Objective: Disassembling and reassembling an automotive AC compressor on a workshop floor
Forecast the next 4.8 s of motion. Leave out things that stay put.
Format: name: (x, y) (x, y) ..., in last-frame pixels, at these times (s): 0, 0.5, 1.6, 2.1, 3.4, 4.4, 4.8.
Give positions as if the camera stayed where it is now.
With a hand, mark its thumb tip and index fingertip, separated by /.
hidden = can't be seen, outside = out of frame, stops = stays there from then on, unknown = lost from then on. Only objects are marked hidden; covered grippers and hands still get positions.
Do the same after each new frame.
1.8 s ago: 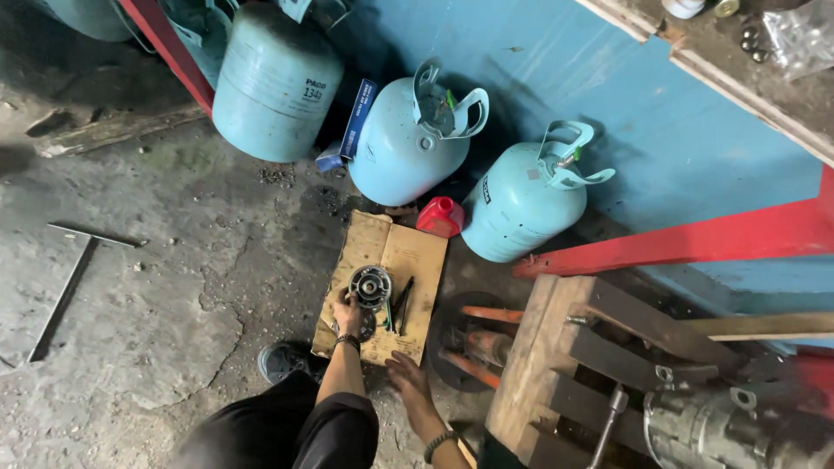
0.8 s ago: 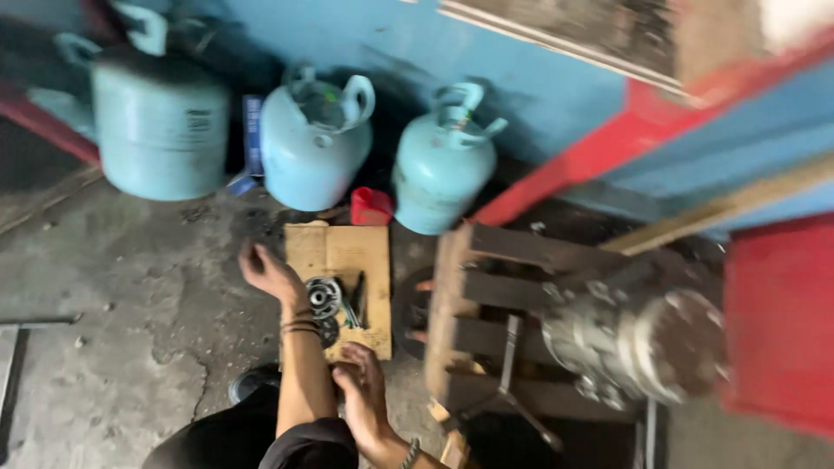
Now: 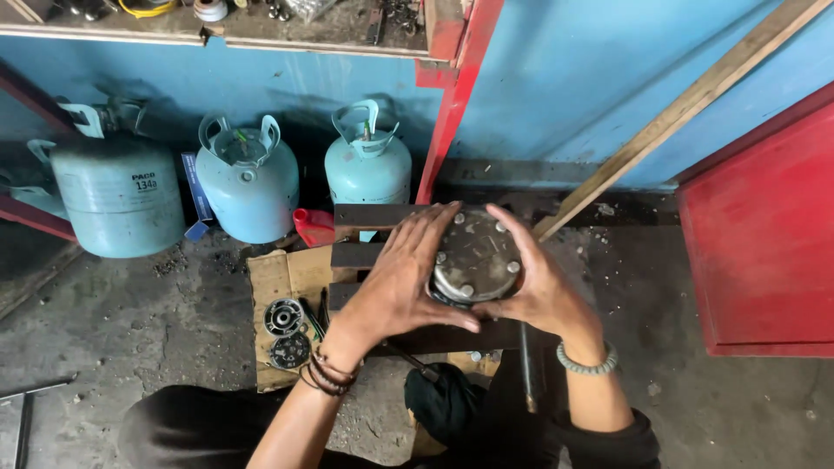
round metal compressor end cover: (474, 255) (494, 246) (529, 218) (468, 274) (369, 229) (378, 247) (378, 247)
left hand: (481, 336)/(461, 203) (495, 315)/(479, 198) (488, 225)/(477, 188) (406, 221)/(412, 301) (332, 191)/(331, 235) (352, 202)/(338, 214) (439, 271)/(440, 257)
right hand: (461, 316)/(488, 201) (473, 311)/(495, 202) (582, 179)/(496, 173) (514, 232)/(470, 256) (556, 265)/(545, 254) (530, 234)/(522, 219) (516, 233)/(506, 228)

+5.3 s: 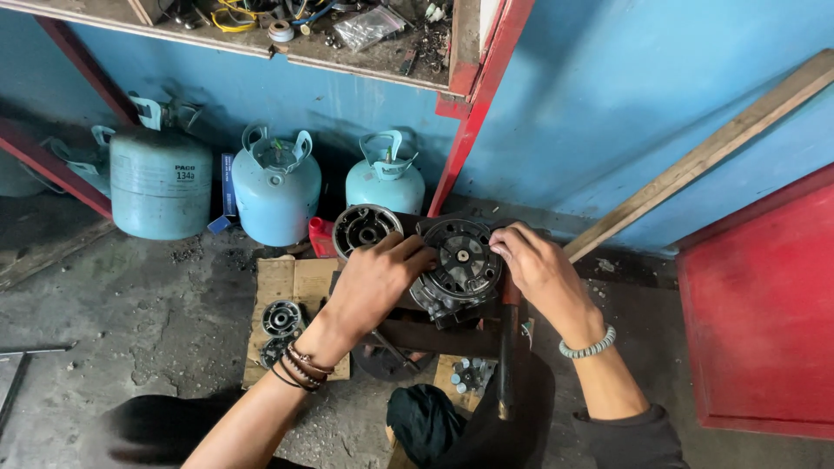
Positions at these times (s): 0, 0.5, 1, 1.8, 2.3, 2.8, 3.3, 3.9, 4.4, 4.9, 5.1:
black perforated gasket: (463, 255) (465, 257) (463, 258) (460, 259) (464, 257) (460, 240) (390, 223) (365, 242) (365, 241) (358, 243) (355, 244)
left hand: (429, 265)/(429, 261) (437, 262)/(431, 251) (461, 309)/(431, 228) (461, 308)/(433, 230) (467, 303)/(438, 221) (434, 262)/(430, 204) (363, 237)/(355, 195) (335, 259)/(323, 225) (335, 260)/(327, 225) (325, 260)/(315, 225) (326, 262)/(316, 228)
right hand: (497, 248)/(491, 243) (498, 250)/(492, 241) (476, 304)/(488, 233) (475, 298)/(488, 230) (478, 296)/(491, 231) (472, 287)/(493, 212) (457, 311)/(480, 218) (456, 312)/(465, 222) (463, 306)/(466, 220) stops

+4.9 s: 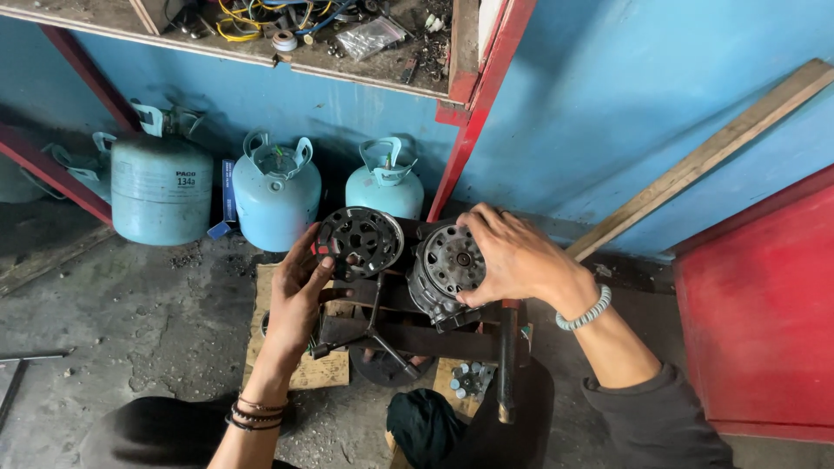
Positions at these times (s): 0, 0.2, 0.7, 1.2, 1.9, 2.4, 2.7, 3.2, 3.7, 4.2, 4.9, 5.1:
black perforated gasket: (360, 242) (356, 244) (357, 244) (356, 246) (360, 248) (365, 249) (369, 252) (378, 255) (361, 254) (390, 264) (383, 275) (376, 275)
silver valve plate with holes: (457, 259) (458, 258) (458, 257) (468, 243) (473, 246) (470, 244) (467, 254) (425, 268) (450, 231) (419, 268) (414, 282) (415, 281)
left hand: (328, 258)/(318, 225) (328, 261)/(319, 228) (328, 263)/(320, 229) (327, 265)/(320, 232) (330, 268)/(325, 232) (334, 270)/(326, 233) (341, 271)/(333, 234) (363, 282)/(353, 236) (332, 277)/(316, 231) (359, 287)/(361, 269) (350, 296)/(352, 264) (345, 298)/(350, 262)
right hand: (465, 300)/(464, 221) (466, 300)/(464, 220) (466, 301)/(461, 218) (465, 285)/(469, 209) (484, 238)/(481, 215) (484, 235)/(477, 218) (482, 240)/(479, 224) (442, 256)/(443, 230) (472, 220)/(479, 204) (433, 251)/(439, 236) (438, 268)/(439, 248) (434, 268)/(437, 251)

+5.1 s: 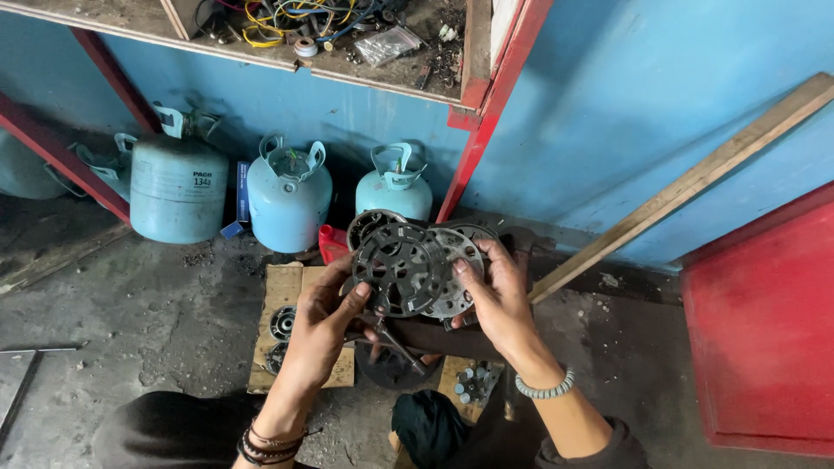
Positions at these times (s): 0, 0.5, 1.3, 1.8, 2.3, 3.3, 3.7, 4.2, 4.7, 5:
black perforated gasket: (397, 270) (412, 272) (400, 280) (367, 275) (371, 280) (375, 293) (370, 297) (370, 296) (375, 296) (377, 299)
silver valve plate with holes: (442, 272) (420, 276) (404, 283) (370, 278) (375, 283) (378, 295) (373, 300) (373, 298) (379, 299) (381, 300)
left hand: (367, 291)/(372, 256) (376, 286)/(381, 259) (382, 291)/(384, 265) (354, 287)/(356, 265) (356, 293)/(355, 272) (359, 302)/(360, 276) (353, 306)/(354, 281) (353, 305)/(354, 280) (358, 305)/(359, 282) (361, 307)/(362, 285)
right hand: (453, 266)/(456, 249) (443, 274)/(443, 250) (455, 266)/(414, 254) (526, 258)/(530, 243) (497, 275)/(493, 242) (477, 285)/(468, 228) (481, 281)/(486, 217) (522, 246)/(508, 223) (503, 271)/(508, 245) (482, 278)/(510, 243)

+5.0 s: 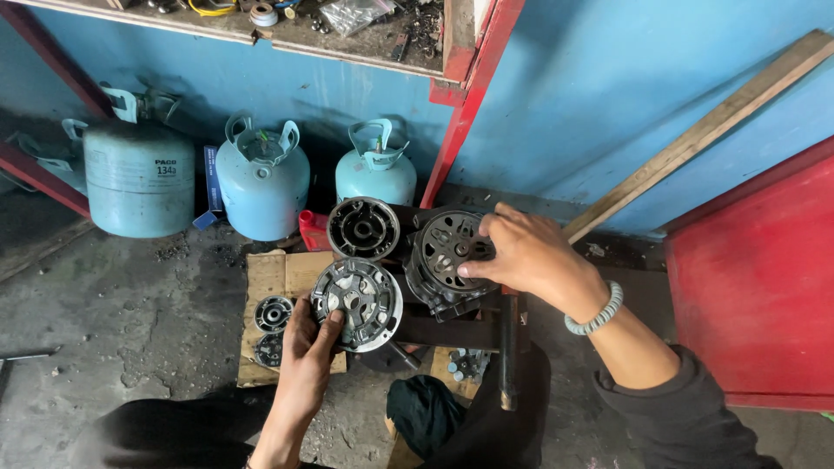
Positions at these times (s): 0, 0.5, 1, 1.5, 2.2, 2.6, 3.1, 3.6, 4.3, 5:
black perforated gasket: (353, 304) (357, 307) (358, 310) (355, 309) (358, 312) (360, 307) (368, 289) (385, 277) (374, 275) (335, 307)
silver valve plate with holes: (357, 305) (361, 310) (362, 313) (359, 311) (361, 315) (364, 310) (372, 291) (389, 279) (380, 278) (338, 305)
thin dark reed valve disc: (460, 249) (457, 250) (457, 250) (455, 249) (458, 250) (463, 245) (431, 251) (430, 279) (408, 275) (341, 303)
left hand: (336, 315)/(336, 289) (340, 317)/(343, 294) (340, 322)/(341, 297) (338, 321)/(341, 299) (341, 323)/(344, 303) (342, 318)/(346, 292) (353, 303)/(350, 270) (371, 292)/(371, 274) (363, 296)/(357, 271) (361, 348)/(305, 284)
right hand: (464, 273)/(491, 233) (432, 240)/(480, 186) (428, 243)/(471, 206) (433, 234)/(464, 199) (438, 227)/(471, 169) (446, 232)/(481, 210) (433, 235)/(434, 206) (423, 230)/(432, 215) (435, 236)/(430, 205) (366, 334)/(366, 299)

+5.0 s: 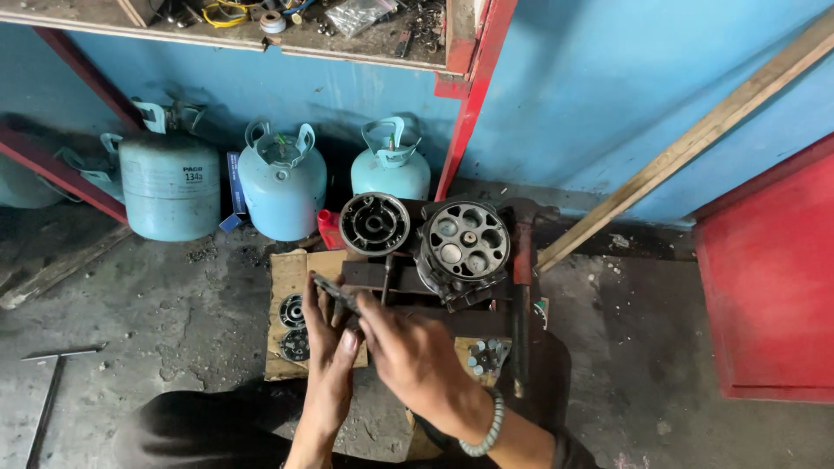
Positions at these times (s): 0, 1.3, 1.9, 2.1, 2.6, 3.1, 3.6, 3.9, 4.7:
black perforated gasket: (336, 294) hidden hidden (307, 283) (360, 237) hidden hidden hidden hidden
silver valve plate with holes: (339, 293) (297, 319) (298, 308) (309, 282) (365, 235) (381, 219) stops
thin dark reed valve disc: (341, 290) (298, 315) (299, 305) (312, 281) (349, 246) (379, 217) stops
left hand: (361, 334)/(310, 274) (253, 328)/(305, 269) (266, 313)/(301, 266) (322, 288)/(305, 239) (396, 262)/(334, 204) (394, 241)/(361, 183) (389, 245)/(358, 186) (403, 250)/(355, 187) (393, 259)/(380, 181)
right hand: (367, 321)/(362, 285) (329, 344)/(330, 364) (330, 330)/(314, 339) (352, 316)/(328, 325) (385, 339)/(362, 347) (389, 363)/(367, 368) (385, 374)/(367, 378) (382, 380)/(365, 385) (388, 388)/(373, 391)

